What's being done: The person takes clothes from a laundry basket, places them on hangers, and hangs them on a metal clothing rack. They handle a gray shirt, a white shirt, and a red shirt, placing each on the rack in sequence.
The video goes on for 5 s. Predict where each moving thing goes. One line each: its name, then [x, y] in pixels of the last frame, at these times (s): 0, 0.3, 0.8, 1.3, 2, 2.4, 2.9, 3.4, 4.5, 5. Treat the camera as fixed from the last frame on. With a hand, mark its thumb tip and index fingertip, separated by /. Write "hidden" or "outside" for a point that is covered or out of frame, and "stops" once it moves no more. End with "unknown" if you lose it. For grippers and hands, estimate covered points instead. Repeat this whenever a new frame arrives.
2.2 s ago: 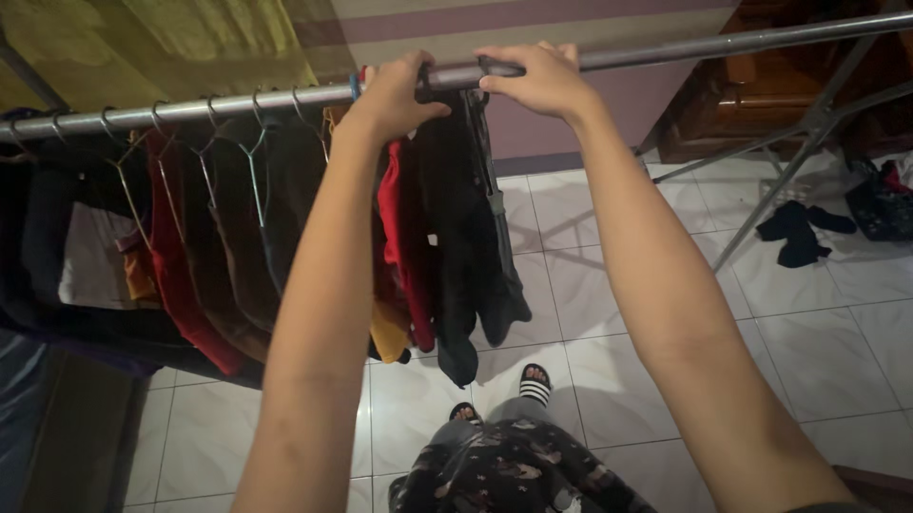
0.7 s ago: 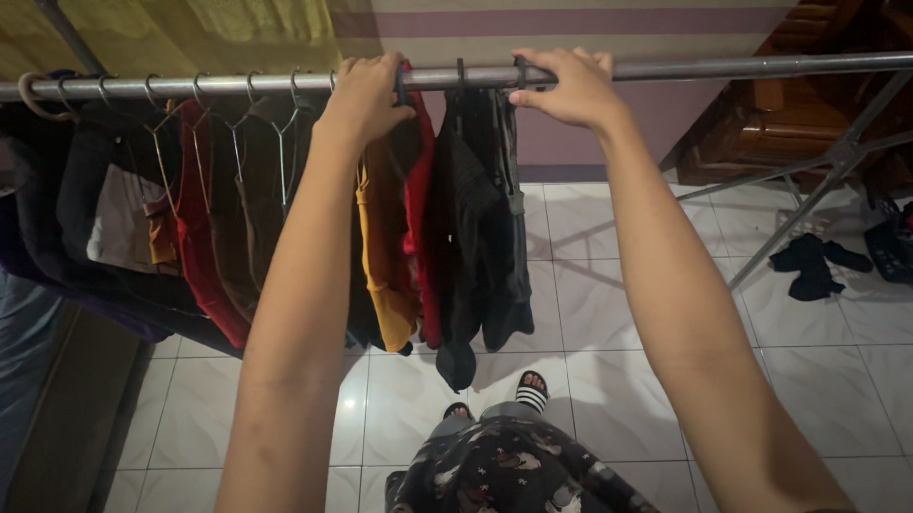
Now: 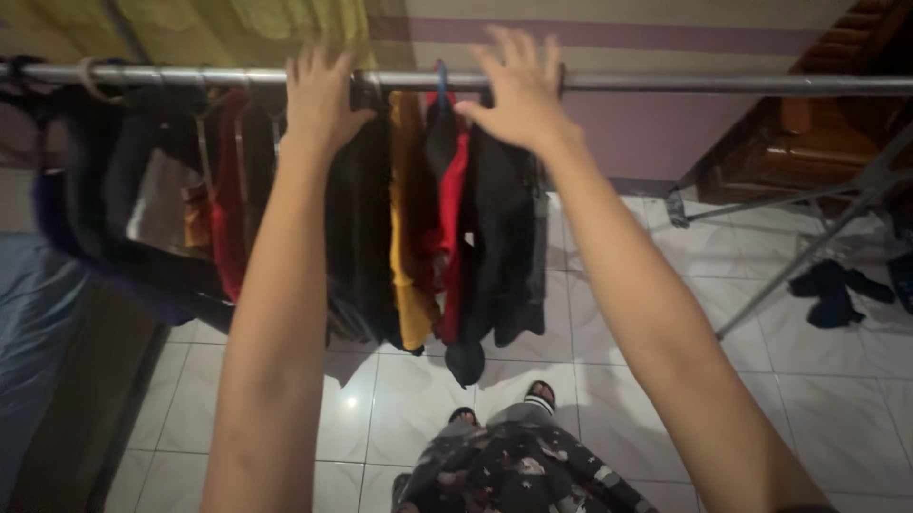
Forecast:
red and black garment on blue hanger: [451, 221] [442, 230] [400, 228] [402, 235] [299, 203] stops
yellow top on wire hanger: [408, 256] [408, 256] [382, 253] [408, 261] [385, 253] [385, 259] [353, 247] stops
black garment on wire hanger: [368, 235] [368, 235] [368, 235] [368, 235] [324, 215] [289, 220] [146, 219] outside stops
navy garment on teal hanger: [323, 246] [328, 260] [317, 245] [323, 243] [323, 243] [323, 243] [314, 242] [309, 252] [282, 254] [282, 254]
dark brown garment on wire hanger: hidden hidden hidden [300, 250] [304, 244] [304, 244] [304, 244] [304, 244] [272, 255] [266, 253]
red top on wire hanger: [228, 221] [228, 221] [228, 221] [228, 221] [228, 221] [228, 221] [218, 254] [231, 259] [245, 251] [245, 251]
left hand: [368, 116]/[348, 49] [329, 122]/[320, 59] [318, 116]/[289, 44] [305, 110]/[311, 58] [273, 105]/[261, 40] [272, 108]/[269, 50] [228, 110]/[210, 46] [222, 108]/[216, 48] [192, 128]/[164, 36] [173, 120]/[156, 53]
right hand: [459, 111]/[476, 46] [380, 105]/[380, 53] [362, 91]/[369, 59] [403, 101]/[409, 71] [359, 109]/[359, 68] [360, 101]/[354, 55] [298, 109]/[289, 69] [271, 111]/[261, 58] [230, 117]/[210, 65] [190, 118]/[155, 58]

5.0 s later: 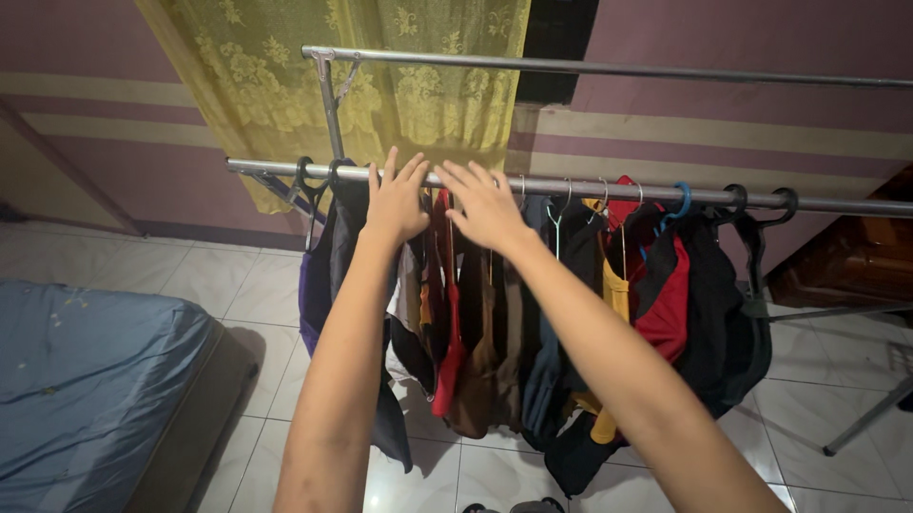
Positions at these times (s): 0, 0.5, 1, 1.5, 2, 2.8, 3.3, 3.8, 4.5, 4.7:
left hand: [421, 214]/[424, 162] [424, 216]/[432, 155] [455, 214]/[460, 158] [742, 271]/[785, 233] outside outside outside outside outside outside
right hand: [450, 215]/[439, 168] [452, 216]/[447, 169] [497, 225]/[505, 175] [851, 284]/[906, 245] outside outside outside outside outside outside

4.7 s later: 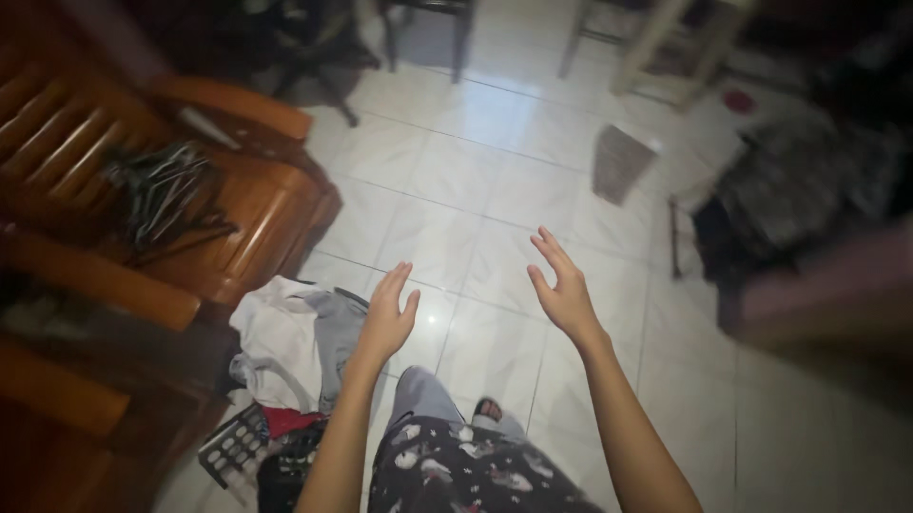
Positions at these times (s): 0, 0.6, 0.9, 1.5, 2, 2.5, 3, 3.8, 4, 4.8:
light green wire hanger: hidden hidden hidden hidden hidden [227, 172] [233, 167] [244, 145] [255, 154] [292, 250]
left hand: [415, 293]/[408, 266] [357, 227]/[337, 208] [340, 190]/[315, 179] [268, 169]/[272, 189] [229, 172]/[209, 174] [218, 181]/[203, 182] [226, 183]/[215, 183] [247, 170]/[225, 157] [254, 176]/[243, 176] [312, 285]/[309, 289]
right hand: [530, 269]/[533, 237] [447, 143]/[437, 116] [392, 109]/[375, 88] [306, 88]/[300, 87] [261, 120]/[255, 118] [238, 174]/[223, 166] [241, 165]/[235, 168] [241, 122]/[228, 129] [235, 117]/[221, 121] [282, 242]/[275, 248]

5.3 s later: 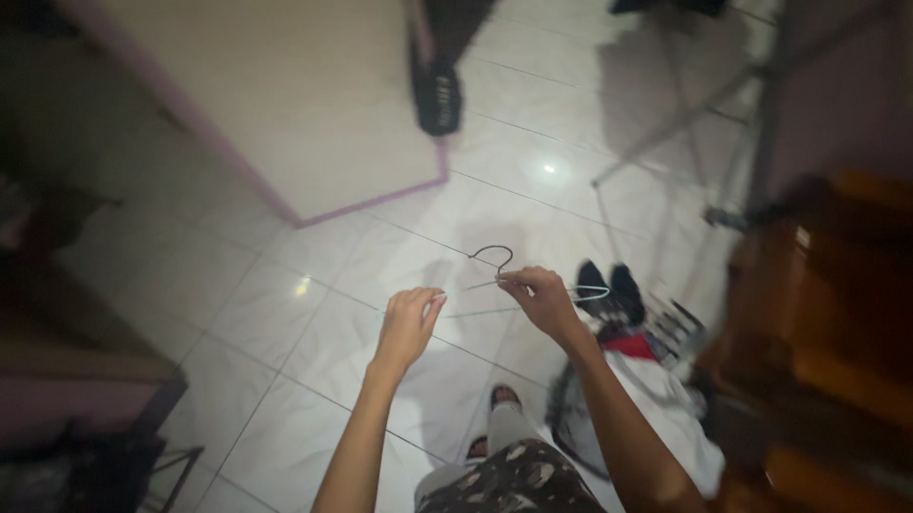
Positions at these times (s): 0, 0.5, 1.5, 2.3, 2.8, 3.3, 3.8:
light green wire hanger: [495, 295] [462, 213] [599, 183] [684, 297] [701, 329] [696, 336] [720, 319]
gray collared shirt: [644, 457] [644, 457] [644, 457] [644, 457] [614, 342] [610, 343] [655, 276]
left hand: [442, 299]/[440, 294] [416, 207]/[418, 210] [579, 147]/[582, 153] [667, 230]/[688, 224] [604, 346]/[613, 348] [607, 347]/[623, 343] [656, 285]/[678, 289]
right hand: [503, 288]/[500, 278] [471, 205]/[470, 200] [608, 191]/[615, 190] [699, 287]/[695, 296] [707, 329]/[705, 328] [710, 348]/[707, 346] [683, 315]/[695, 323]

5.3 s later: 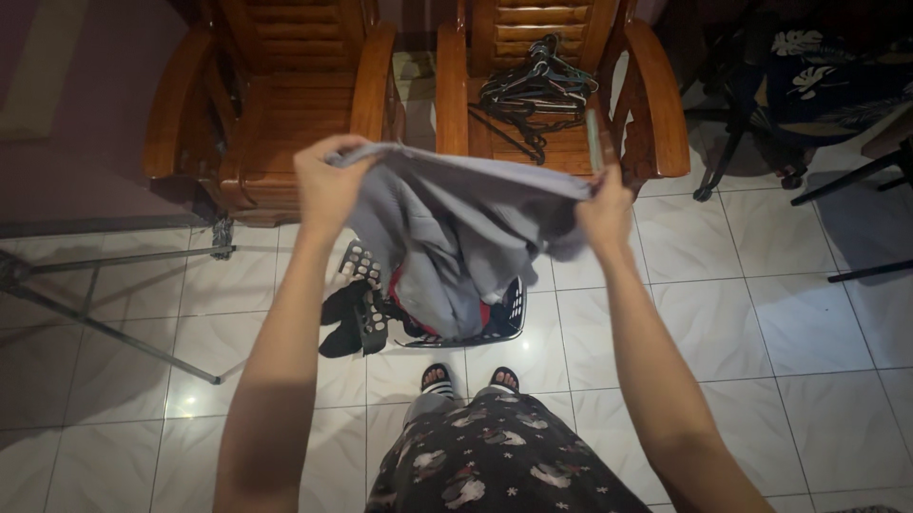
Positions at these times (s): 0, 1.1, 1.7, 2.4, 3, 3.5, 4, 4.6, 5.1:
light green wire hanger: [595, 157] [497, 231] [549, 192] [581, 68] [552, 143] [458, 223] [447, 233] [453, 206] [460, 192]
gray collared shirt: [456, 228] [457, 255] [461, 260] [465, 230] [436, 248] [454, 263] [422, 256] [411, 231] [424, 236]
left hand: [383, 153]/[375, 144] [484, 159]/[477, 148] [360, 194]/[357, 184] [335, 172]/[332, 173] [386, 131]/[374, 143] [421, 129]/[421, 134] [443, 125]/[438, 127] [487, 204]/[490, 175] [424, 197]/[442, 161]
right hand: [595, 197]/[597, 180] [457, 231]/[477, 200] [542, 227]/[545, 218] [562, 118]/[595, 117] [588, 121]/[580, 132] [497, 196]/[498, 203] [460, 219]/[459, 220] [458, 209]/[471, 189] [479, 195]/[465, 180]

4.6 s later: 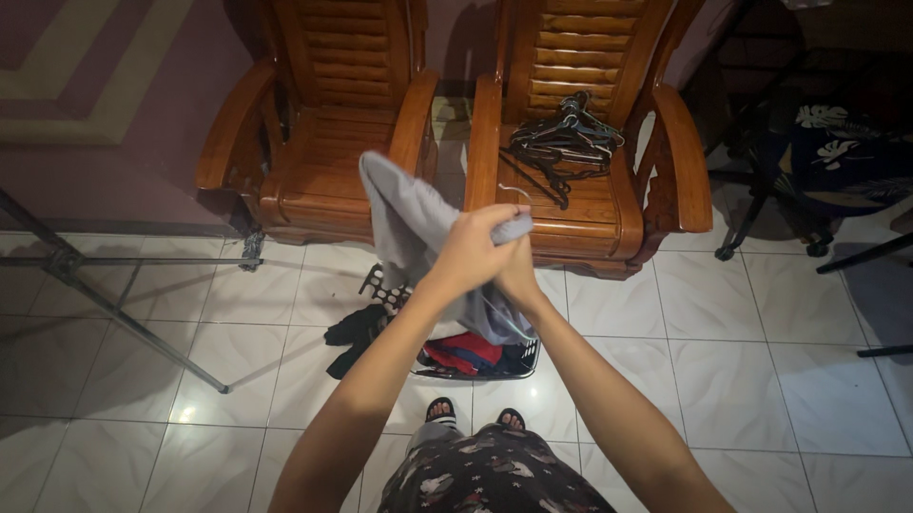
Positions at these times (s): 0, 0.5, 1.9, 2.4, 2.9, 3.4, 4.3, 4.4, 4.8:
light green wire hanger: [485, 235] [493, 223] [444, 239] [469, 219] [470, 206] [456, 206] [455, 209] [462, 214] [494, 207]
gray collared shirt: [449, 249] [458, 258] [449, 262] [424, 253] [461, 259] [446, 261] [474, 258] [474, 260] [486, 248]
left hand: [519, 232]/[523, 207] [460, 223]/[480, 193] [429, 198]/[412, 186] [436, 215]/[425, 201] [454, 217]/[435, 214] [443, 211]/[419, 209] [438, 209]/[447, 202] [438, 208]/[445, 201] [355, 179]/[390, 194]
right hand: [490, 238]/[503, 221] [510, 227]/[498, 213] [515, 252]/[511, 231] [535, 200]/[534, 195] [530, 169]/[522, 154] [572, 170]/[566, 153] [519, 224]/[497, 182] [518, 226]/[500, 185] [539, 200]/[538, 187]

